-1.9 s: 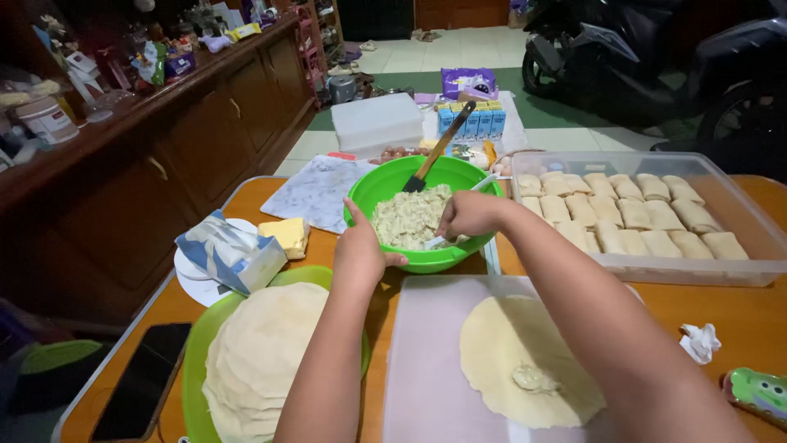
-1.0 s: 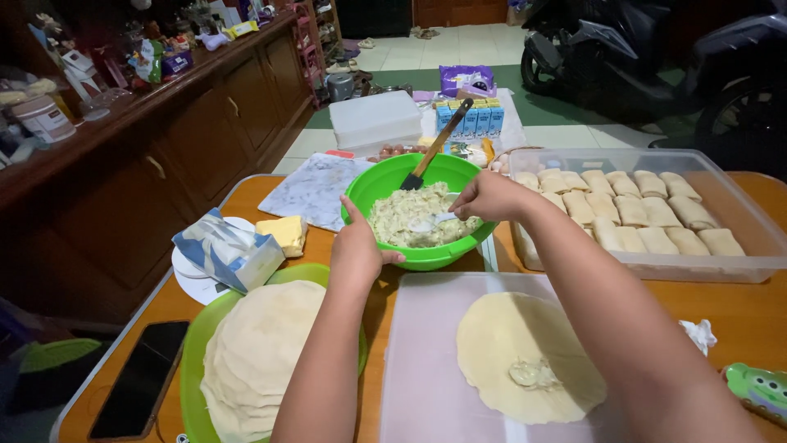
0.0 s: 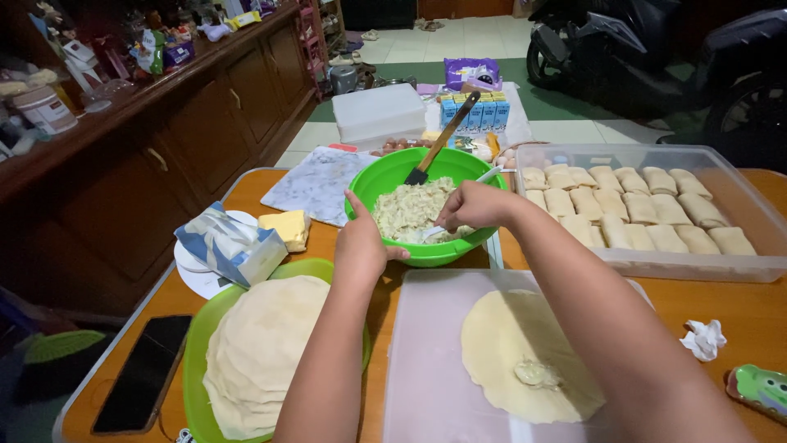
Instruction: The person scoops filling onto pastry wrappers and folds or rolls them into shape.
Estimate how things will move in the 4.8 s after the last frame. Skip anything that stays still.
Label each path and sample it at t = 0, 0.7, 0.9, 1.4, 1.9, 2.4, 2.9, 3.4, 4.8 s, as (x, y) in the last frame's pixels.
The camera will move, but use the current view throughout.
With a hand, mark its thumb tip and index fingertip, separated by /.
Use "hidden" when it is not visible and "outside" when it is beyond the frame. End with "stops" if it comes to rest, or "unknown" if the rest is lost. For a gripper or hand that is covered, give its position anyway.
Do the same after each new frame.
small pale blue plastic spoon: (437, 231) (441, 229) (423, 231) (420, 223) (444, 235) (425, 236) (433, 213) (440, 211) (572, 351)
right hand: (445, 226)/(441, 226) (455, 225)/(448, 222) (435, 227)/(436, 224) (436, 218)/(434, 222) (457, 232)/(457, 220) (435, 231)/(431, 232) (448, 208)/(442, 206) (452, 208)/(449, 208) (596, 360)/(581, 347)

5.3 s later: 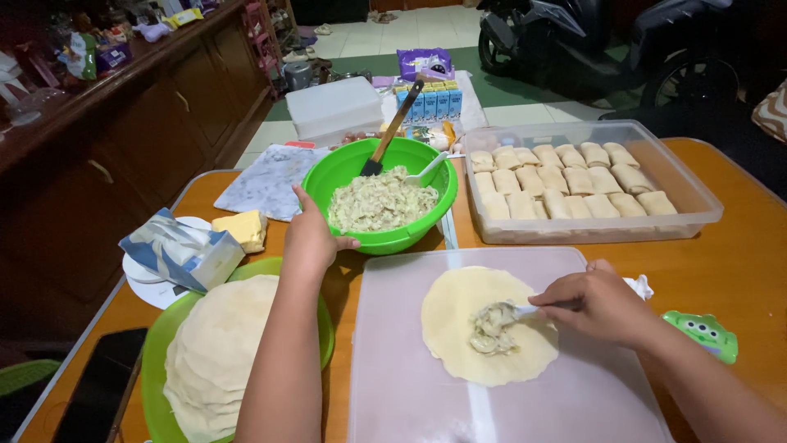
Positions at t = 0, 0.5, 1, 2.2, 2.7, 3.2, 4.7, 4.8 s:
small pale blue plastic spoon: (521, 311) (530, 298) (422, 177) (425, 200) stops
small crumpled white tissue: (639, 288) (639, 288) (639, 288) (639, 288) (639, 288) (639, 288) (639, 300) (612, 285)
left hand: (357, 247)/(288, 185) (359, 247)/(289, 186) (358, 246)/(288, 184) (359, 245)/(289, 184) (360, 246)/(289, 184) (360, 246)/(290, 185) (474, 295)/(444, 224) (529, 311)/(504, 272)
right hand: (540, 318)/(531, 303) (549, 302)/(539, 295) (441, 175)/(432, 168) (501, 333)/(494, 319) (501, 329)/(497, 323) (507, 299)/(502, 302) (645, 291)/(643, 288) (617, 286)/(618, 275)

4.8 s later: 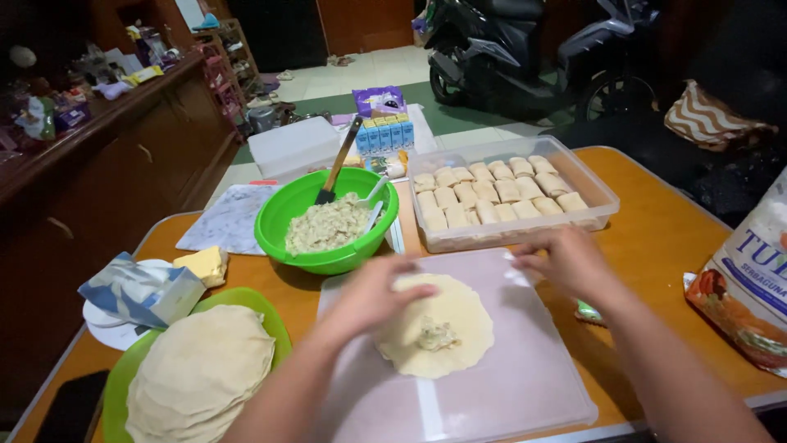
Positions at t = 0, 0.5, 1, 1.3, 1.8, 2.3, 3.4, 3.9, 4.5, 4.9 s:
small crumpled white tissue: (516, 268) (474, 276) (474, 272) (487, 277) (497, 269) (508, 249) (274, 272) (285, 271) stops
larger white tissue: hidden hidden hidden hidden hidden hidden (79, 275) (81, 276) (180, 218) (383, 291)
left hand: (436, 293)/(420, 265) (464, 286)/(465, 284) (454, 268)/(469, 276) (493, 283)/(499, 278) (497, 286)/(485, 267) (270, 231)/(257, 219) (138, 280)/(140, 275) (128, 268)/(129, 268) (199, 207)/(168, 192) (410, 298)/(404, 274)
right hand: (520, 268)/(522, 260) (501, 254)/(468, 270) (499, 263)/(493, 260) (499, 262)/(491, 244) (503, 269)/(496, 262) (522, 248)/(523, 245) (255, 291)/(246, 284) (366, 337)/(362, 324) (380, 327)/(386, 266) (420, 290)/(416, 278)

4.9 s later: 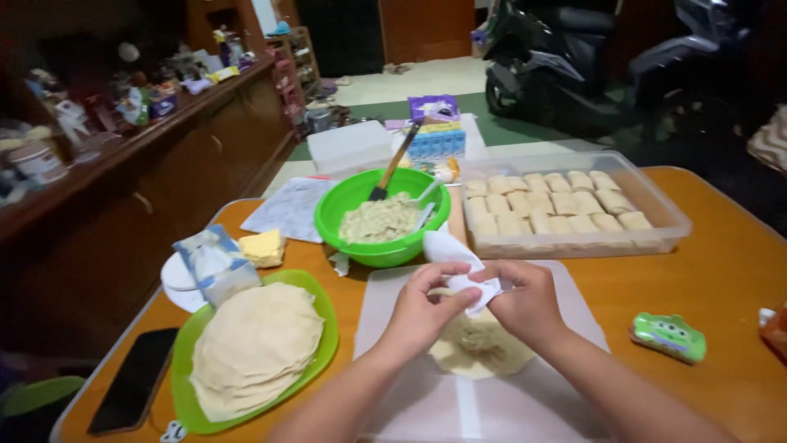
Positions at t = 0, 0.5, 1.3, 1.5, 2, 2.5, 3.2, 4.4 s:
round pastry wrapper with filling: (480, 341) (480, 341) (480, 341) (480, 341) (480, 341) (480, 341) (476, 321) (474, 308)
larger white tissue: (462, 271) (511, 289) (498, 282) (497, 279) (577, 247) (593, 262) stops
left hand: (473, 290)/(467, 268) (488, 295)/(497, 292) (481, 301)/(485, 295) (478, 295)/(482, 291) (439, 281)/(441, 269) (454, 358)/(457, 342) (450, 353)/(462, 346) (447, 314)/(459, 306)
right hand: (479, 287)/(476, 275) (513, 307)/(510, 278) (505, 319)/(500, 300) (508, 311)/(497, 295) (607, 267)/(587, 249) (578, 291)/(558, 275) (504, 363)/(500, 351) (493, 318)/(482, 309)

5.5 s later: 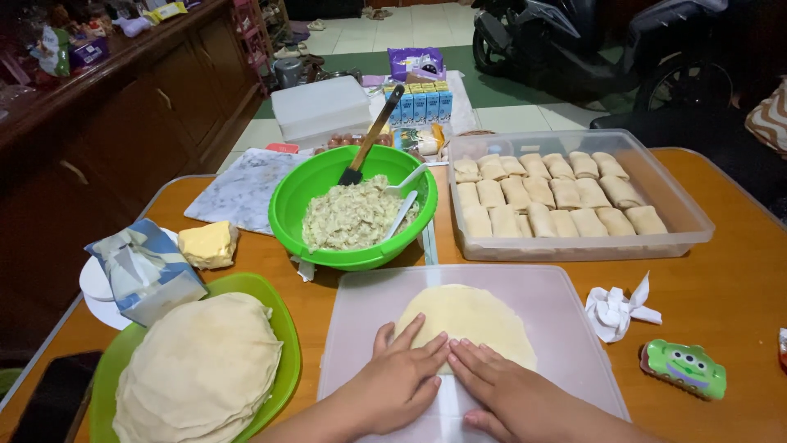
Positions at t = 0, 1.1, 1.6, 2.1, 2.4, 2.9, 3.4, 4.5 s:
round pastry wrapper with filling: (462, 327) (463, 335) (467, 336) (482, 334) (485, 333) (485, 333) (490, 333) (490, 346)
left hand: (434, 384)/(445, 348) (402, 330)/(396, 310) (405, 315)/(401, 294) (440, 303)/(441, 298) (449, 318)/(458, 308) (445, 303)/(461, 292) (448, 352)/(455, 315) (499, 315)/(505, 312)
right hand: (467, 419)/(454, 356) (446, 413)/(431, 363) (413, 397)/(395, 371) (462, 379)/(451, 367) (466, 384)/(454, 370) (463, 392)/(453, 372) (485, 418)/(462, 369) (522, 366)/(538, 353)

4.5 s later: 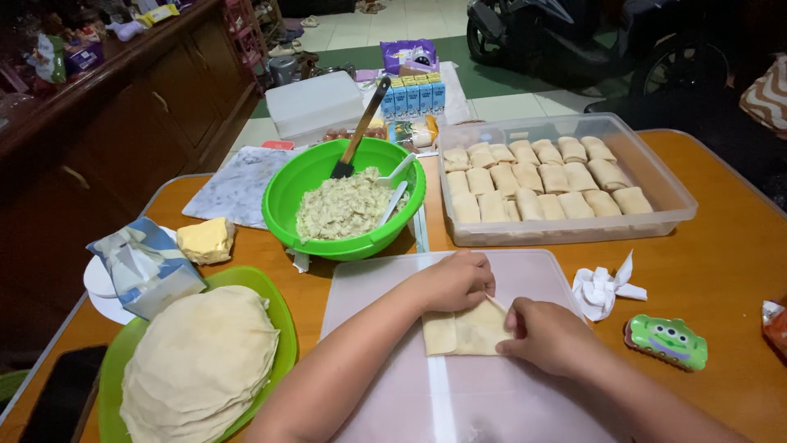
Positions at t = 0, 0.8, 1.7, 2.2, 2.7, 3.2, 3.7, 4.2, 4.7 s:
round pastry wrapper with filling: (470, 326) (451, 324) (448, 316) (445, 314) stops
left hand: (482, 299)/(487, 295) (460, 289)/(463, 283) (419, 306)/(432, 300) (442, 282)/(436, 275) (452, 289)/(444, 284) (450, 287)/(445, 276) (456, 265)/(460, 262) (448, 279)/(453, 273) (446, 278)/(456, 273)
right hand: (502, 346)/(518, 333) (478, 333)/(483, 324) (483, 336)/(458, 314) (462, 362)/(457, 348) (463, 352)/(465, 343) (461, 356)/(463, 350) (466, 350)/(465, 336) (456, 363)/(452, 353) (453, 355)/(449, 344)

